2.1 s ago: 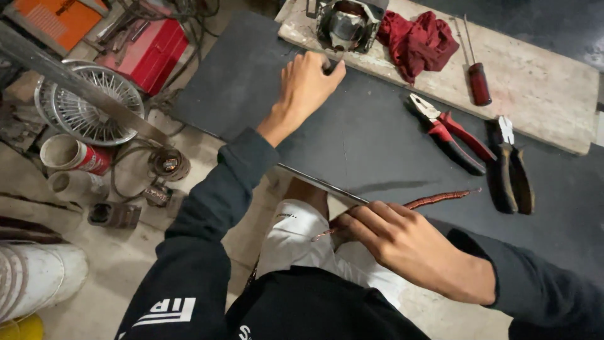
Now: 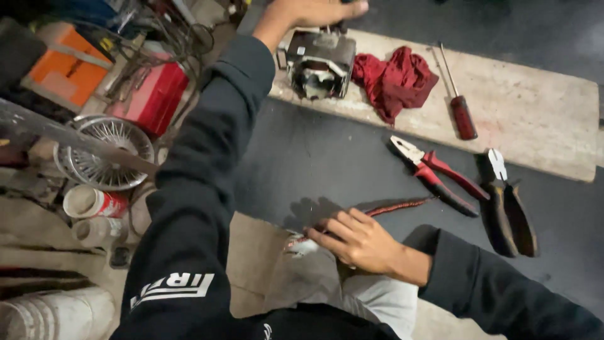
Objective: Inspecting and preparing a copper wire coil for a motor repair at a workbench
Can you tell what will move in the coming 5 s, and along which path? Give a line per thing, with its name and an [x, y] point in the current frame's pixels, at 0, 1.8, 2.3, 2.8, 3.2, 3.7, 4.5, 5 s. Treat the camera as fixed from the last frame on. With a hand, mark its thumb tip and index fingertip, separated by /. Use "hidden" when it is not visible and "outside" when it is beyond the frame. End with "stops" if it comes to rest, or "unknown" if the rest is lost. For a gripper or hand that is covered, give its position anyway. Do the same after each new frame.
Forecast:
wrapped copper wire bundle: [366, 215] [367, 207] [356, 221] [332, 305] outside outside outside outside
right hand: [332, 247]/[311, 233] [334, 238]/[313, 228] [335, 265]/[313, 250] outside/[288, 331] outside outside outside outside

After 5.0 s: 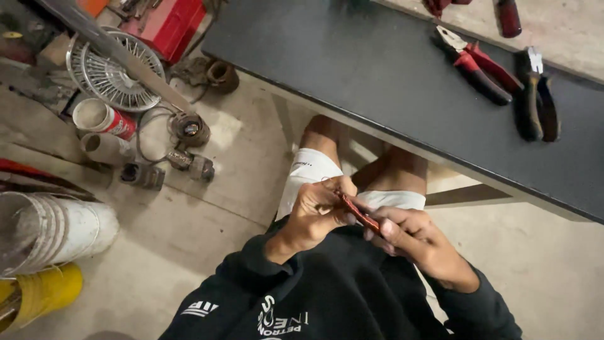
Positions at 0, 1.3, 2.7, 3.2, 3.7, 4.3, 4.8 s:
wrapped copper wire bundle: [376, 228] [392, 153] [388, 138] [400, 132] [420, 125] [388, 134] [396, 124]
left hand: [358, 215]/[367, 208] [368, 141]/[374, 139] [369, 132]/[377, 129] [371, 138]/[373, 122] [377, 140]/[373, 124] [368, 122]/[377, 122] [373, 120]/[369, 106]
right hand: [381, 223]/[365, 241] [381, 156]/[379, 144] [396, 137]/[376, 144] [394, 137]/[385, 125] [394, 130]/[400, 129] [391, 136]/[386, 148] [378, 133]/[385, 119]

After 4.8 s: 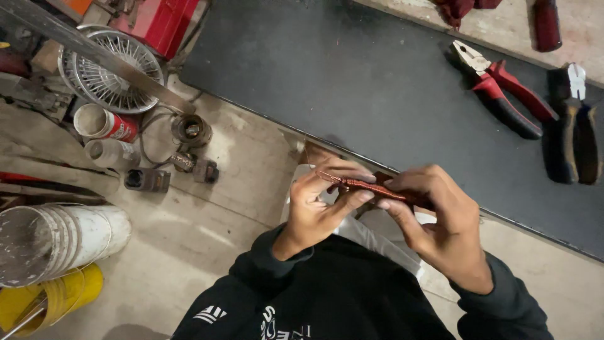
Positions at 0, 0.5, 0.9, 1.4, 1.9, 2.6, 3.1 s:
wrapped copper wire bundle: [401, 197] [383, 205] [397, 200] [390, 203] [396, 201] [390, 203] [392, 204]
left hand: [374, 193]/[369, 175] [376, 203]/[370, 187] [364, 191]/[366, 183] [360, 190]/[368, 183] [368, 201]/[361, 184] [360, 185]/[374, 191] [361, 203]/[361, 188]
right hand: [380, 203]/[389, 187] [392, 201]/[377, 211] [376, 206]/[386, 191] [397, 205]/[379, 196] [378, 212]/[388, 193] [398, 203]/[379, 197] [382, 214]/[380, 198]

